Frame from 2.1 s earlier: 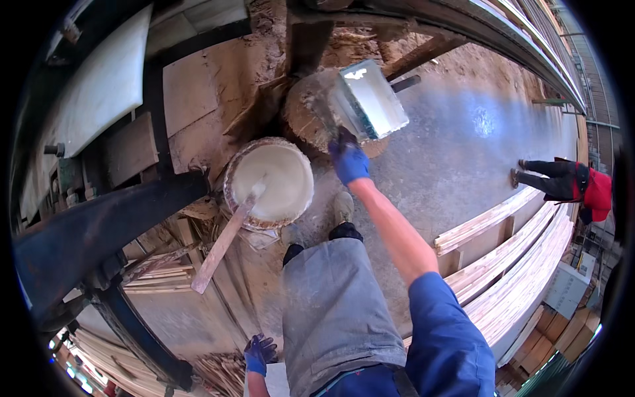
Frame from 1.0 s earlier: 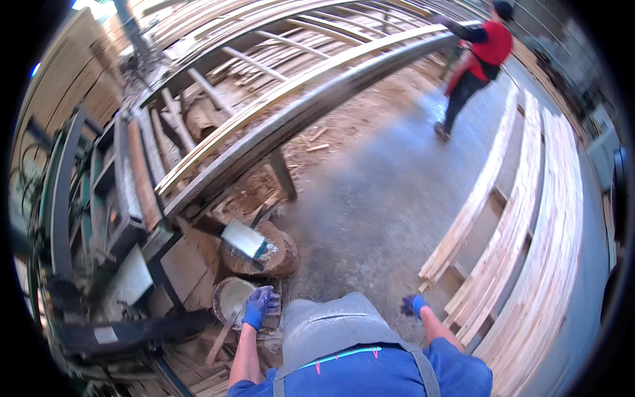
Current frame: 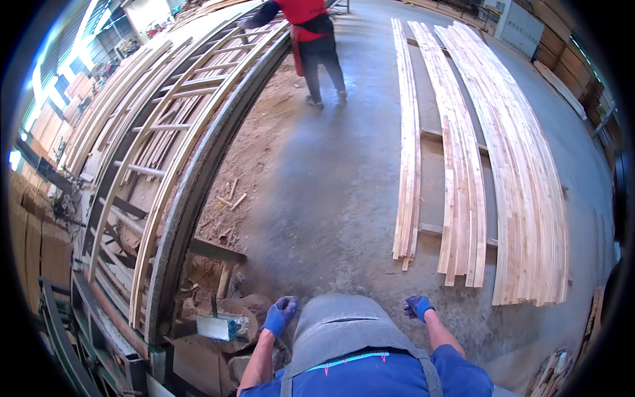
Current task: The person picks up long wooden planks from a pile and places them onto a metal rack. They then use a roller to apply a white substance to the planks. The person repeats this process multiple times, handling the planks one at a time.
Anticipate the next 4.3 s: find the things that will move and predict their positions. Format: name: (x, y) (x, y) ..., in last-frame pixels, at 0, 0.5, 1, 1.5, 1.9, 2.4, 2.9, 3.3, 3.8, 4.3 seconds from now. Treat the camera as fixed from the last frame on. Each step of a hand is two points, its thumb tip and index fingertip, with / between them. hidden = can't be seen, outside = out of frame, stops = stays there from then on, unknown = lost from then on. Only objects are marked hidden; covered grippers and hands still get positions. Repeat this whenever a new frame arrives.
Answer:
long yellowish wooden plank: (443, 134) (443, 134) (443, 134) (448, 208) (456, 203) (455, 204) (452, 202) (466, 188) (481, 146) (468, 127)
pair of long pinkish wooden planks: (454, 139) (454, 139) (454, 139) (454, 139) (454, 139) (459, 224) (445, 216) (456, 205) (484, 156) (471, 155)
left hand: (294, 301)/(295, 300) (315, 283)/(317, 285) (386, 278)/(382, 284) (440, 252)/(435, 255) (455, 245)/(450, 252) (453, 240)/(450, 245) (452, 251)/(448, 257) (464, 245)/(459, 253) (483, 220)/(470, 224) (463, 191)/(451, 201)
right hand: (408, 300)/(405, 304) (421, 320)/(417, 324) (450, 291)/(447, 293) (445, 272)/(437, 278) (463, 276)/(460, 278) (464, 272)/(461, 276) (450, 288)/(449, 291) (454, 274)/(452, 276) (473, 258)/(467, 259) (460, 240)/(454, 246)

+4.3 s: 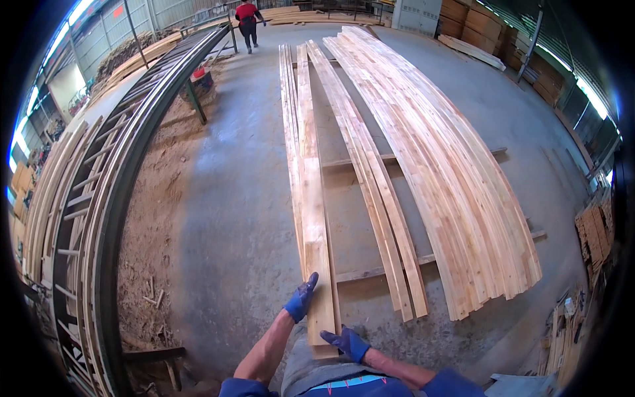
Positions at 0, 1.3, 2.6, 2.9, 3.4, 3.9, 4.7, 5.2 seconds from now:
long yellowish wooden plank: (311, 184) (231, 125) (208, 73) (202, 76) (188, 82) (154, 95) (121, 104) (108, 125)
pair of long pinkish wooden planks: (324, 218) hidden (231, 94) (228, 95) (208, 92) (162, 96) (133, 120) (131, 148)
left hand: (315, 276)/(314, 282) (188, 190)/(195, 198) (165, 192)/(153, 200) (166, 204)/(154, 210) (167, 218)/(157, 225) (133, 219)/(125, 221) (84, 214)/(76, 218) (86, 245)/(82, 248)
right hand: (322, 336)/(327, 334) (207, 178)/(212, 188) (236, 123)/(227, 129) (235, 124)/(227, 132) (215, 117)/(206, 127) (166, 107)/(159, 117) (121, 122)/(120, 133) (108, 139)/(111, 146)

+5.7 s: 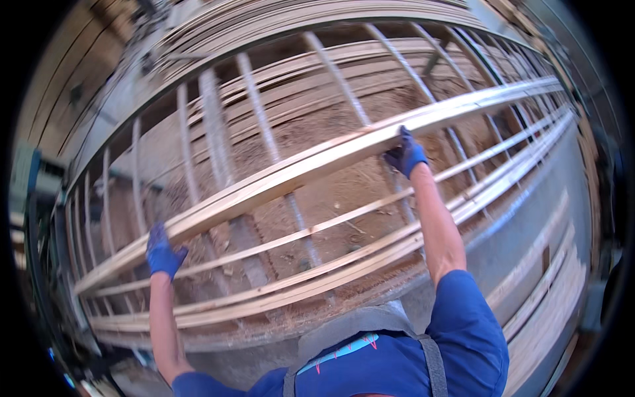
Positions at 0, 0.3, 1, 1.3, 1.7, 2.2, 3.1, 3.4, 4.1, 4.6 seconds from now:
long yellowish wooden plank: (332, 159) (283, 194) (254, 218) (257, 220) (257, 214) (235, 198) (265, 185) (333, 164) (375, 100) (367, 105)
pair of long pinkish wooden planks: (329, 148) (262, 182) (215, 205) stops
left hand: (180, 248)/(160, 224) (180, 260)/(158, 241) (161, 295)/(144, 292) (159, 301)/(143, 300) (155, 299)/(139, 297) (152, 274)/(137, 269) (181, 239)/(165, 227) (182, 237)/(169, 219) (151, 229)/(142, 204) (167, 216)/(152, 188)
right hand: (403, 126)/(395, 136) (416, 130)/(404, 132) (430, 121)/(413, 119) (412, 119)/(395, 121) (407, 125)/(387, 127) (409, 125)/(392, 125) (397, 149)/(393, 156) (387, 156)/(389, 157) (393, 90)/(388, 103) (373, 96)/(367, 107)

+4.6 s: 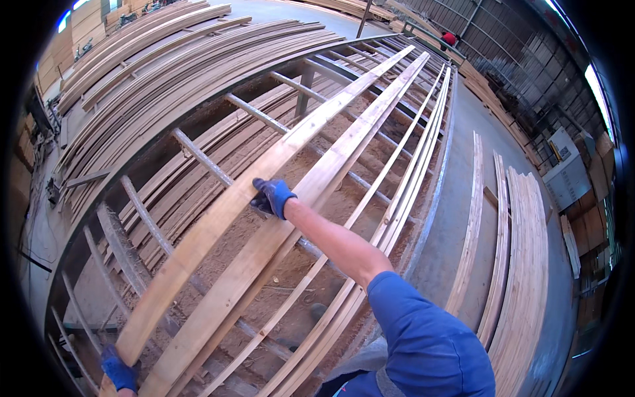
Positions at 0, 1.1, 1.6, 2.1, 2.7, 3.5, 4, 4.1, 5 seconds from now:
long yellowish wooden plank: (256, 177) (149, 250) stops
pair of long pinkish wooden planks: (303, 200) (193, 302) (183, 297) (184, 288) (187, 286) (181, 278) (154, 343) stops
left hand: (136, 367)/(109, 346) (194, 329)/(172, 322) (185, 323)/(167, 314) (187, 320)/(168, 305) (184, 318)/(163, 300) (136, 354)/(132, 357) outside stops
right hand: (254, 178)/(254, 191) (275, 215)/(260, 206) (273, 207)/(251, 191) (277, 202)/(254, 184) (275, 202)/(250, 185) (282, 195)/(260, 177) (282, 199)/(256, 172) (282, 199)/(256, 173) (284, 196)/(265, 176)

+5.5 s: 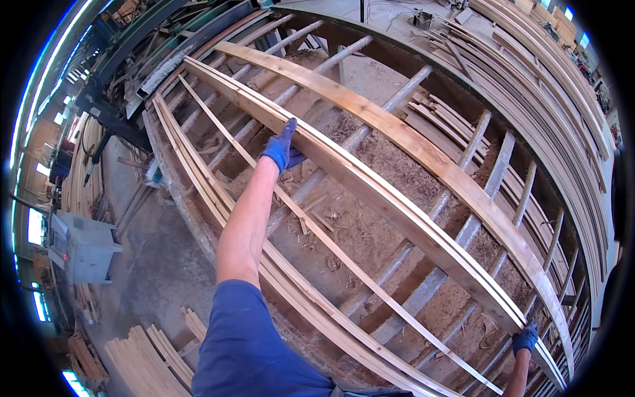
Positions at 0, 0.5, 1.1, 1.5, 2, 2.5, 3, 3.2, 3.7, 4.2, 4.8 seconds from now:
pair of long pinkish wooden planks: (412, 217) (409, 218) (406, 214) (482, 279) (534, 360) (538, 364) (525, 373) (516, 386) outside outside outside
left hand: (294, 119)/(296, 131) (288, 123)/(295, 131) (290, 133)/(295, 139) (381, 201)/(385, 174) (454, 284)/(464, 265) (447, 279)/(457, 264) (435, 322)/(448, 290) (402, 349)/(418, 318) (345, 378)/(375, 368) (300, 368)/(323, 351) (317, 365)/(335, 354)
right hand: (517, 335)/(530, 321) (514, 337)/(531, 319) (516, 331)/(532, 313) (518, 332)/(521, 327) (518, 324)/(519, 320) (515, 340)/(520, 336) (525, 379)/(536, 376) outside/(513, 395) outside outside outside

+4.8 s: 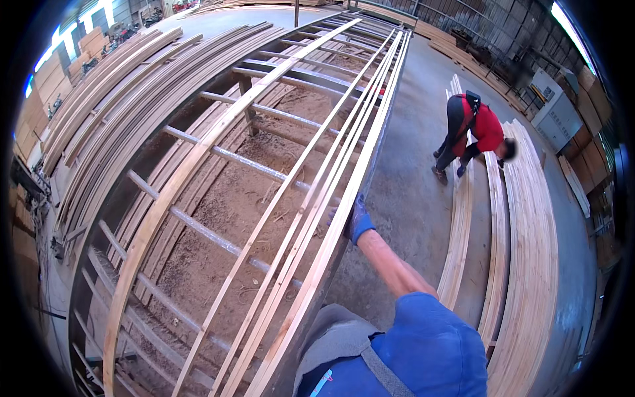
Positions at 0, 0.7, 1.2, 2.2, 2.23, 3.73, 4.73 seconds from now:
pair of long pinkish wooden planks: (342, 216) (272, 363) outside stops
long pale wooden plank: (275, 200) (275, 200) (233, 314) (239, 309) (240, 310) (204, 300) (170, 392)
pair of long pale wooden planks: (310, 214) (310, 214) (263, 321) (253, 313) (254, 313) (214, 304) (178, 395)
left hand: outside (275, 393)/(257, 385) (250, 371)/(214, 357) (240, 359)/(204, 348) (243, 360)/(205, 349) (204, 347)/(180, 339) outside
right hand: (362, 193)/(339, 200) (277, 267)/(243, 245) (295, 284)/(248, 268) (239, 293)/(244, 288) (242, 292)/(244, 286) (247, 250)/(221, 238) (162, 395)/(148, 381)

